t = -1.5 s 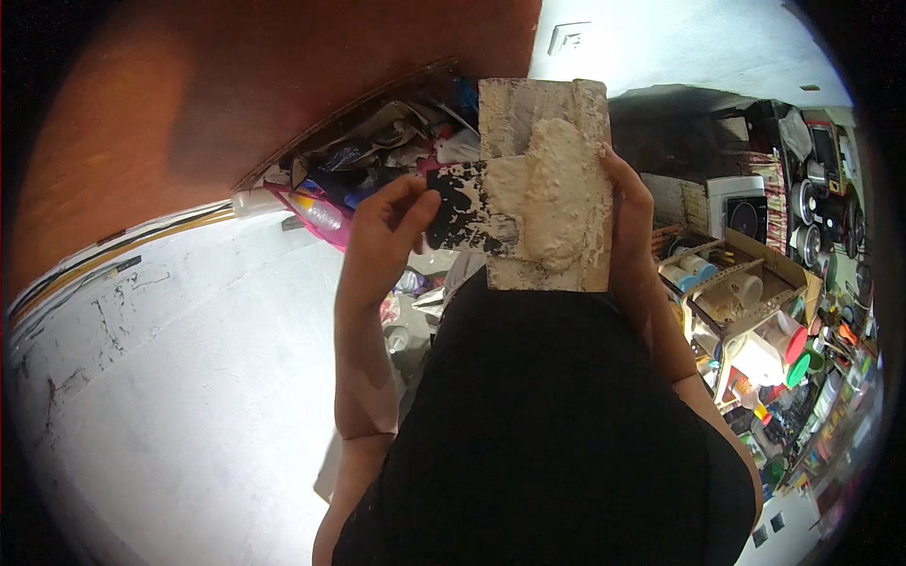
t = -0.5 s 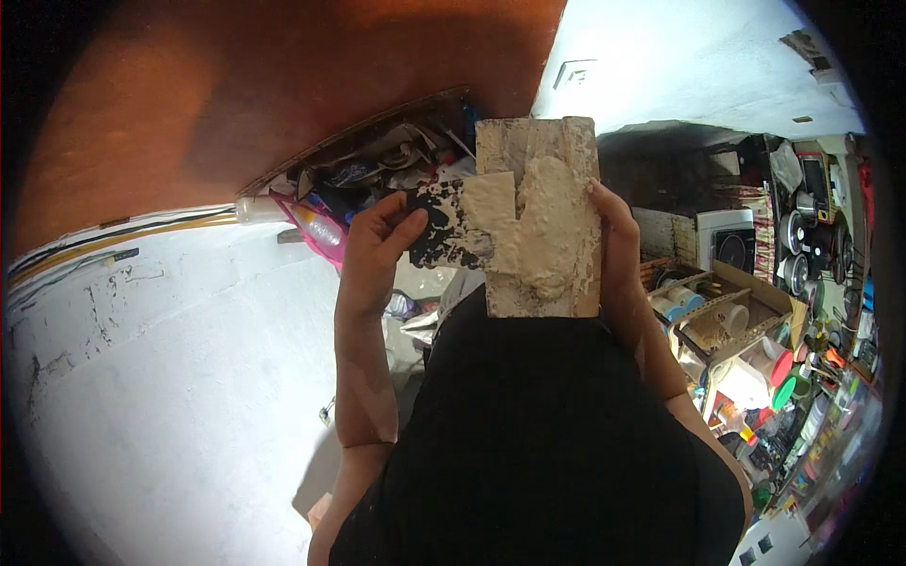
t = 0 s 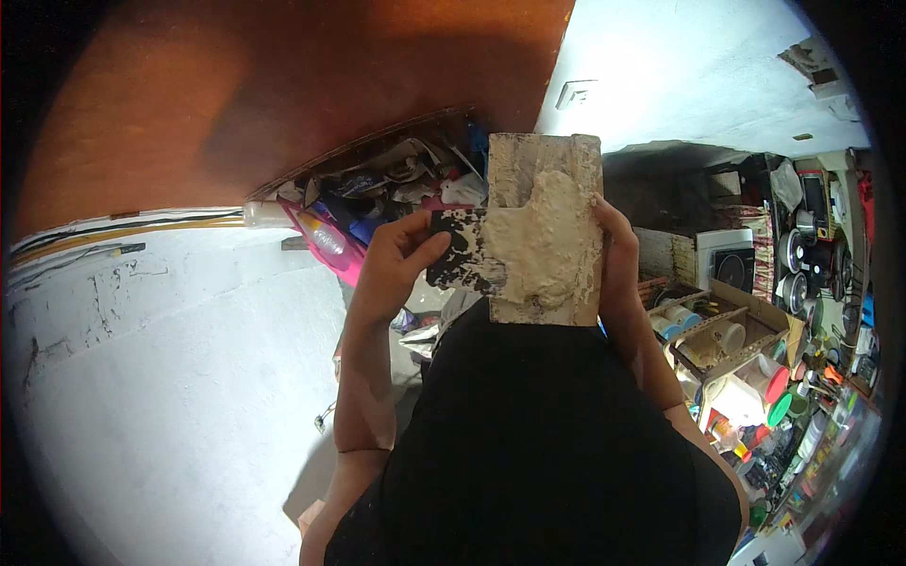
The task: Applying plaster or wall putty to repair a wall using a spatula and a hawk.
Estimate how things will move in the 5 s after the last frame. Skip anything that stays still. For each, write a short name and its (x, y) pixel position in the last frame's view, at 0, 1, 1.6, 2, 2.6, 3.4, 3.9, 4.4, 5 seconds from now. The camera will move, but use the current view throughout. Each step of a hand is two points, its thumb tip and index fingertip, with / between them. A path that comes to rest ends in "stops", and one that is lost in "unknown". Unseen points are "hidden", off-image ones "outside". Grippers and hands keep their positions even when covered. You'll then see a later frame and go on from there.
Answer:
black putty scraper: (478, 250) (480, 262) (471, 247) (470, 211) (476, 226) (482, 252) (528, 216) (521, 220) (473, 240)
left hand: (447, 235)/(454, 233) (448, 247)/(453, 240) (439, 228)/(439, 233) (431, 197)/(431, 198) (439, 208)/(428, 225) (461, 235)/(444, 246) (523, 235)/(503, 244) (497, 216)/(479, 224) (443, 213)/(440, 222)

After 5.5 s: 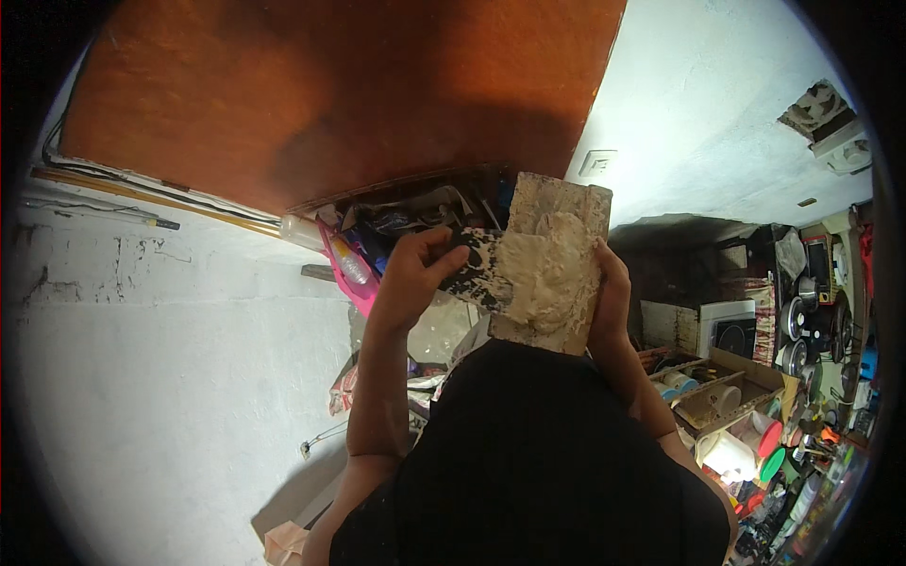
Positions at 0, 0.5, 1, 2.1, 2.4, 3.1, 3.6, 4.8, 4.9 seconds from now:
black putty scraper: (495, 270) (498, 280) (500, 276) (487, 274) (487, 287) (449, 250) hidden hidden hidden
wooden hawk board with putty: (552, 263) (553, 267) (555, 265) (548, 264) (546, 264) (523, 255) (541, 266) (550, 246) (551, 244)
left hand: (467, 250)/(461, 260) (468, 255)/(461, 262) (466, 249)/(459, 255) (459, 254)/(463, 246) (459, 262)/(451, 246) (423, 237)/(429, 224) unknown
right hand: (600, 243)/(568, 237) (601, 247)/(570, 239) (603, 246)/(573, 238) (598, 241)/(566, 243) (596, 239)/(562, 238) (571, 237)/(538, 233) (588, 250)/(564, 244) (590, 232)/(566, 227) (592, 231)/(569, 226)

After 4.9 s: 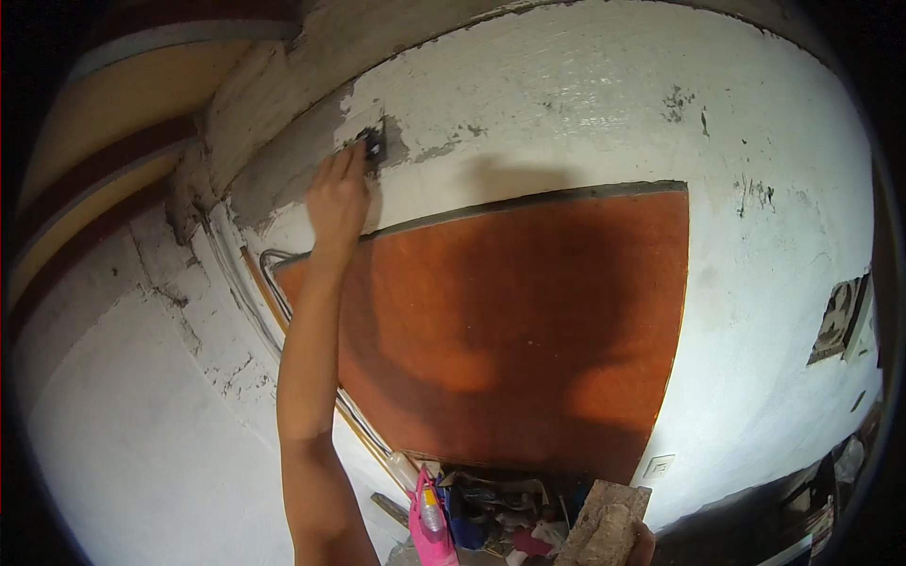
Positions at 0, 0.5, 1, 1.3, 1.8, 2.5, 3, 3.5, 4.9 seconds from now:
black putty scraper: (364, 139) (342, 132) (364, 139) (366, 132) (387, 156) (372, 151) (391, 143) (412, 145) (440, 209)
left hand: (345, 167)/(355, 134) (338, 165)/(347, 132) (343, 172)/(354, 142) (345, 175)/(352, 142) (373, 183)/(388, 153) (355, 188)/(370, 155) (380, 174)/(395, 142) (399, 172)/(416, 142) (425, 266)/(428, 245)

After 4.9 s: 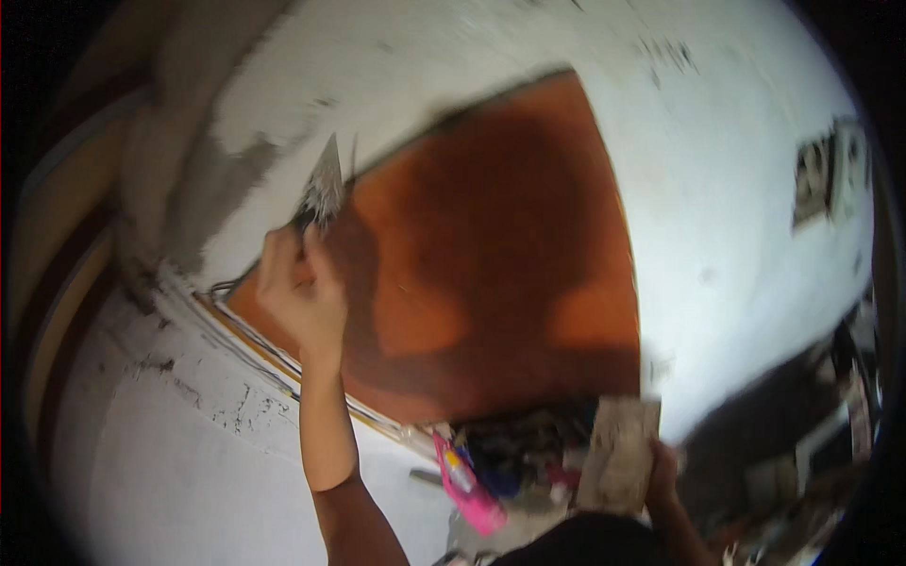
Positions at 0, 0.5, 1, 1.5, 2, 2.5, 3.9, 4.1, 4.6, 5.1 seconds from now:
black putty scraper: (321, 191) (556, 464) (573, 464) (573, 463) (558, 460) (562, 458) (595, 437) (592, 437) (604, 440) (606, 448)
left hand: (328, 251)/(322, 230) (539, 463)/(537, 456) (553, 460)/(553, 457) (554, 460)/(555, 457) (550, 459)/(548, 456) (549, 462)/(546, 454) (589, 436)/(586, 434) (596, 438)/(594, 435) stops

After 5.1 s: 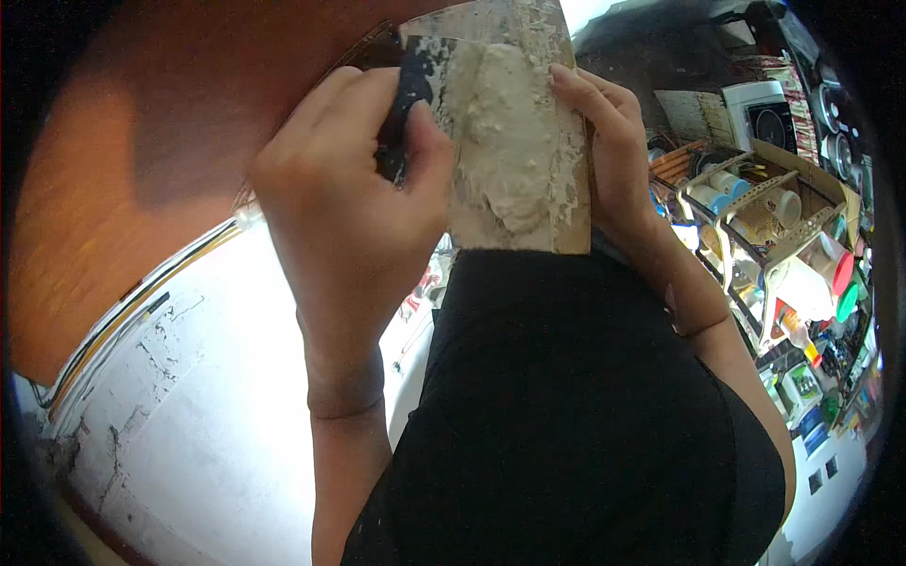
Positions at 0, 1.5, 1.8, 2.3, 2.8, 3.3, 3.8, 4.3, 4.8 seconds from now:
black putty scraper: (432, 110) (358, 147) (352, 146) (369, 148) (371, 136) (352, 149) (342, 141) (375, 156) (88, 187)
wooden hawk board with putty: (503, 127) (466, 148) (470, 150) (477, 146) (503, 147) (500, 152) (494, 146) (482, 151) (473, 131)
left hand: (402, 111)/(397, 100) (359, 146)/(342, 131) (352, 157)/(339, 140) (347, 154)/(324, 139) (323, 142)/(317, 131) (307, 138)/(298, 119) (293, 152)/(290, 133) (327, 165)/(337, 152) (93, 247)/(90, 227)
right hand: (564, 72)/(523, 83) (521, 93)/(492, 107) (519, 95)/(488, 109) (535, 87)/(498, 102) (560, 93)/(520, 106) (558, 86)/(517, 107) (549, 76)/(509, 97) (527, 82)/(499, 112) (509, 74)/(496, 97)

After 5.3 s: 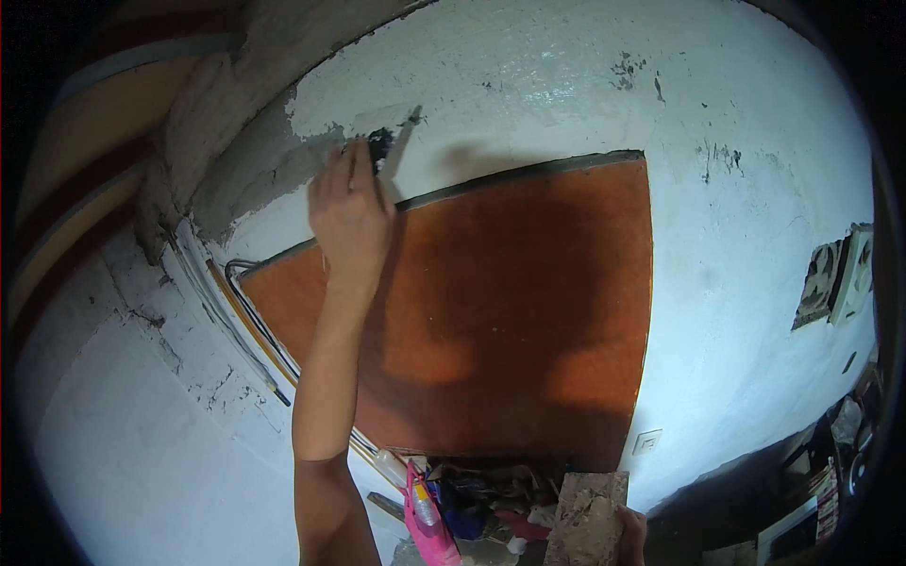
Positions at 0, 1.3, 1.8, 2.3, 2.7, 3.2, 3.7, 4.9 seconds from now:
black putty scraper: (379, 141) (387, 153) (395, 156) (408, 137) (424, 131) (431, 130) (403, 159) (375, 173)
left hand: (367, 177)/(359, 141) (392, 188)/(386, 144) (396, 192)/(394, 151) (403, 177)/(394, 137) (431, 173)/(420, 136) (436, 169)/(430, 138) (405, 185)/(398, 154) (378, 197)/(370, 163)

